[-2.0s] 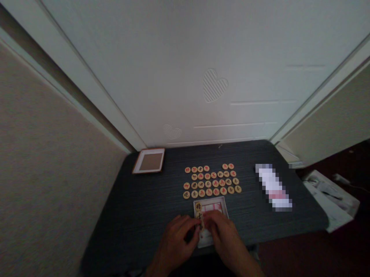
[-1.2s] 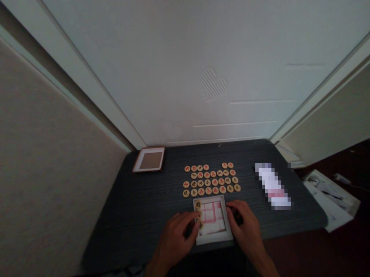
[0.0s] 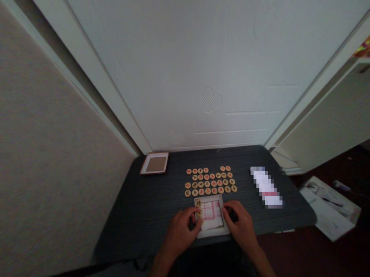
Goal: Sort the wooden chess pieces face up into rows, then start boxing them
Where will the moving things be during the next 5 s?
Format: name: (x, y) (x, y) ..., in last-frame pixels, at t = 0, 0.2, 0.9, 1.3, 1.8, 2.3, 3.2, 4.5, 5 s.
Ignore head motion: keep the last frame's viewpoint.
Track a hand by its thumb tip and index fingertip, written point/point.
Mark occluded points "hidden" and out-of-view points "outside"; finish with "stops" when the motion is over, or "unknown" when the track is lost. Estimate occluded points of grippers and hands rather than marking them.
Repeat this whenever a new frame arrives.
left hand: (198, 220)/(200, 212) (198, 219)/(200, 213) (197, 212)/(196, 217) (195, 212)/(193, 217) (197, 217)/(193, 220) (195, 201)/(190, 209) (200, 163)/(201, 163) (194, 176)/(190, 180) (192, 176)/(186, 180)
right hand: (225, 210)/(223, 208) (225, 210)/(223, 208) (223, 209)/(221, 206) (223, 208)/(221, 204) (225, 206)/(222, 204) (224, 208)/(221, 203) (222, 206)/(229, 214) stops

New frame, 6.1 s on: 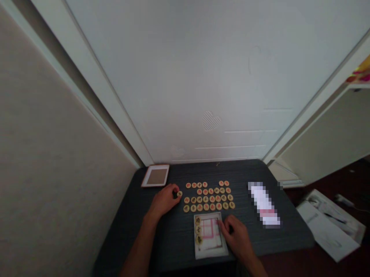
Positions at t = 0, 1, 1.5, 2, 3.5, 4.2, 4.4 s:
round wooden chess piece with black character: (179, 194) (207, 214) (207, 222) (205, 228) (199, 250) stops
left hand: (180, 196)/(179, 193) (207, 214)/(209, 213) (207, 225)/(209, 219) (206, 229)/(211, 225) (200, 258)/(201, 249) (199, 258)/(201, 243) (199, 250)/(201, 243)
right hand: (221, 223)/(227, 233) (214, 227)/(213, 215) (210, 229)/(205, 221) (208, 231)/(207, 228) (204, 248)/(202, 250) (207, 243)/(203, 243) (207, 247)/(203, 244)

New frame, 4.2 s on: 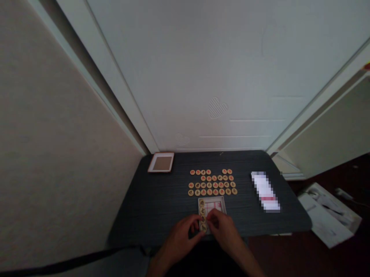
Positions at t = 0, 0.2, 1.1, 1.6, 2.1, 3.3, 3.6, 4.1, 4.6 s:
left hand: (202, 234)/(204, 222) (203, 228)/(204, 222) (203, 226)/(204, 211) (203, 218)/(196, 201) (202, 214)/(195, 200) (200, 213)/(197, 203) (202, 215)/(198, 204) (203, 215)/(198, 203) (204, 222)/(198, 202)
right hand: (210, 222)/(206, 222) (209, 226)/(206, 223) (214, 220)/(207, 219) (212, 217)/(205, 213) (212, 214)/(205, 211) (224, 207)/(223, 204) (224, 212)/(226, 215) stops

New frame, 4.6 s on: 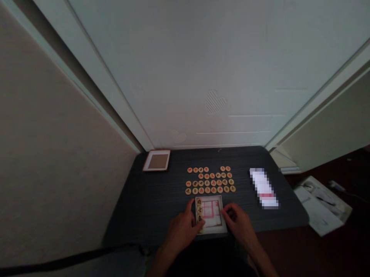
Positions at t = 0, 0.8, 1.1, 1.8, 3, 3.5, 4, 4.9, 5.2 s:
round wooden chess piece with black character: (201, 169) (201, 169) (201, 169) (201, 164) (209, 201) (204, 200) stops
left hand: (202, 222)/(195, 201) (192, 174)/(193, 174) (202, 168)/(202, 166) (202, 166)/(203, 162) (212, 207)/(214, 202) (199, 206)/(199, 204) (198, 204)/(197, 206) stops
right hand: (223, 211)/(224, 213) (235, 195)/(233, 198) (236, 193)/(235, 196) (236, 192)/(234, 195) (212, 203)/(213, 202) (208, 201)/(206, 202) stops

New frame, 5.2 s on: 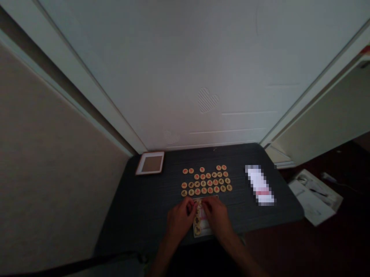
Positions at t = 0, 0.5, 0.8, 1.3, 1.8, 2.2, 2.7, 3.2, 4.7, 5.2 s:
left hand: (195, 205)/(193, 208) (195, 205)/(193, 206) (193, 204)/(193, 206) (197, 201)/(193, 205) (196, 202)/(193, 206) (197, 202)/(194, 205) (189, 202)/(191, 203) (181, 184)/(184, 184) (210, 173)/(211, 170) (211, 171)/(212, 170)
right hand: (206, 204)/(201, 204) (207, 209)/(203, 209) (205, 207)/(202, 207) (206, 207)/(201, 203) (206, 206)/(203, 203) (207, 205)/(203, 204) (221, 205)/(217, 201) (232, 200)/(231, 195) unknown

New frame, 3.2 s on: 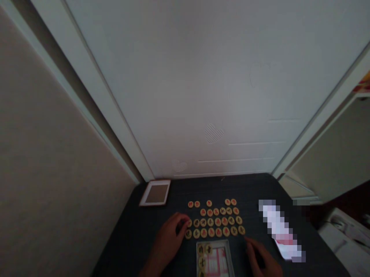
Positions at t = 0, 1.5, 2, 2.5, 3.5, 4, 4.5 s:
round wooden chess piece with black character: (223, 211) hidden (221, 203) (219, 197) (227, 239) (221, 249) (219, 251)
left hand: (187, 221)/(190, 221) (219, 208)/(221, 205) (220, 206)/(222, 205) (220, 201)/(221, 196) (224, 244)/(226, 238) (221, 252)/(222, 244) (222, 256)/(220, 250)

